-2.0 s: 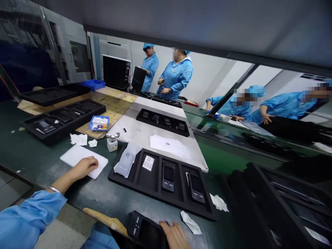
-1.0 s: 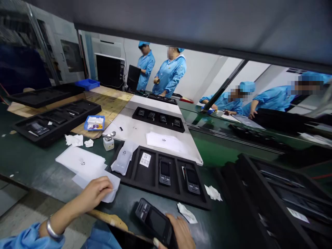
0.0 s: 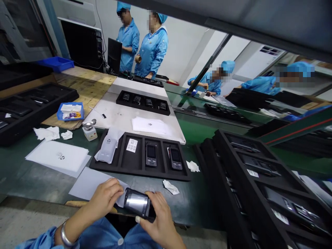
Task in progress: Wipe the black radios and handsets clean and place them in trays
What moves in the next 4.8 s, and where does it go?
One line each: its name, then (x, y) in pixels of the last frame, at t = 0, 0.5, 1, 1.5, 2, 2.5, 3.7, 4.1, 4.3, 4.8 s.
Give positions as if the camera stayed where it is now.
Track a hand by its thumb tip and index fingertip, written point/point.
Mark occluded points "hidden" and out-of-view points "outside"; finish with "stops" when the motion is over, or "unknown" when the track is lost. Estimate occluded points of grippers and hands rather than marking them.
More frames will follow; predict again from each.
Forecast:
black handset: (137, 203) (137, 196) (138, 200) (125, 188) (119, 189) hidden hidden hidden hidden hidden
translucent plastic sleeve: (98, 187) (104, 185) (106, 189) (112, 185) (110, 185) hidden (133, 147) stops
crumpled white wipe: (171, 187) (171, 187) (171, 187) (171, 187) (171, 187) (171, 187) (169, 165) (151, 158) (150, 144) (150, 157)
left hand: (121, 190)/(123, 194) (123, 191)/(122, 198) (129, 200)/(132, 195) (123, 191)/(128, 170) (127, 188)/(124, 167) unknown
right hand: (138, 216)/(145, 194) (135, 211)/(142, 189) (132, 210)/(137, 187) (123, 205)/(129, 172) (127, 191)/(126, 185) (138, 173)/(135, 172) (176, 166)/(169, 160) (155, 153)/(149, 153) (156, 147)/(150, 147) (154, 150)/(149, 150)

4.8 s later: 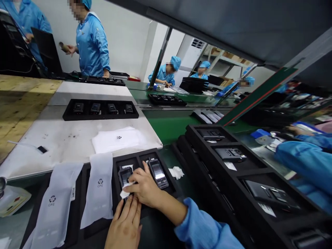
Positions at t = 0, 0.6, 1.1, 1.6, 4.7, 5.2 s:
crumpled white wipe: (126, 192) (164, 166) (152, 170) (160, 178) hidden hidden
left hand: (131, 219)/(139, 201) (137, 217)/(147, 199) (158, 207)/(167, 191) (158, 205)/(167, 191) outside outside
right hand: (129, 181)/(122, 184) (169, 167)/(161, 166) (158, 169)/(150, 170) (158, 170)/(152, 173) unknown

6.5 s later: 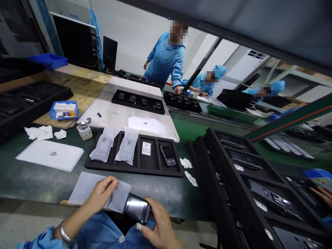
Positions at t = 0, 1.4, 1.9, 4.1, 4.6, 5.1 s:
black handset: (135, 207) (107, 191) hidden hidden hidden hidden
black handset: (168, 154) (168, 154) (168, 154) (176, 166) (163, 174) (142, 197)
translucent plastic sleeve: (100, 192) (97, 193) (98, 187) (148, 148) stops
left hand: (117, 181)/(118, 185) (115, 195)/(109, 167) (111, 189)/(99, 164) (179, 171)/(180, 148) (161, 180)/(166, 157) (129, 199)/(146, 177)
right hand: (140, 222)/(146, 198) (117, 197)/(115, 183) (108, 181)/(102, 181) unknown

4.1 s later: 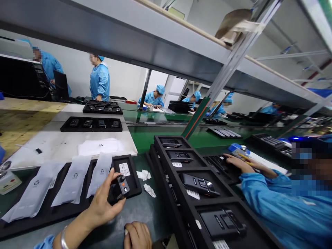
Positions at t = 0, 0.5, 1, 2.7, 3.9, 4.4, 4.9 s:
black handset: (119, 189) (101, 205) (87, 248) (98, 218) (90, 238) (94, 236) outside
left hand: (120, 194)/(111, 170) (95, 215)/(88, 187) outside/(82, 218) outside (52, 241)/(53, 248) (56, 241)/outside (49, 248)/outside

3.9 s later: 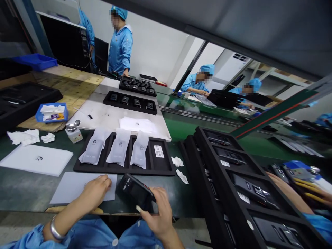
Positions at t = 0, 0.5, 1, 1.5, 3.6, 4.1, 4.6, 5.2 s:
black handset: (137, 193) (136, 193) (131, 200) (128, 199) hidden hidden hidden hidden
translucent plastic sleeve: (83, 188) (84, 189) (89, 190) (98, 192) (150, 156) (161, 152) stops
left hand: (108, 184)/(108, 190) (111, 186)/(111, 191) (111, 189)/(113, 193) (117, 206)/(125, 191) unknown
right hand: (142, 204)/(150, 188) (139, 203)/(147, 187) (132, 211)/(137, 192) (128, 211)/(133, 189) (164, 164)/(158, 164) (169, 155)/(166, 153) (167, 163)/(164, 159) (168, 163)/(165, 158)

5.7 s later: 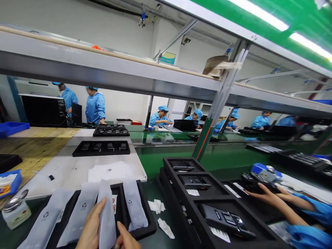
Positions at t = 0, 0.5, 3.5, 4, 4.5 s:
translucent plastic sleeve: (106, 214) (91, 226) hidden hidden (110, 198)
left hand: (107, 199)/(108, 200) (101, 226)/(105, 227) unknown

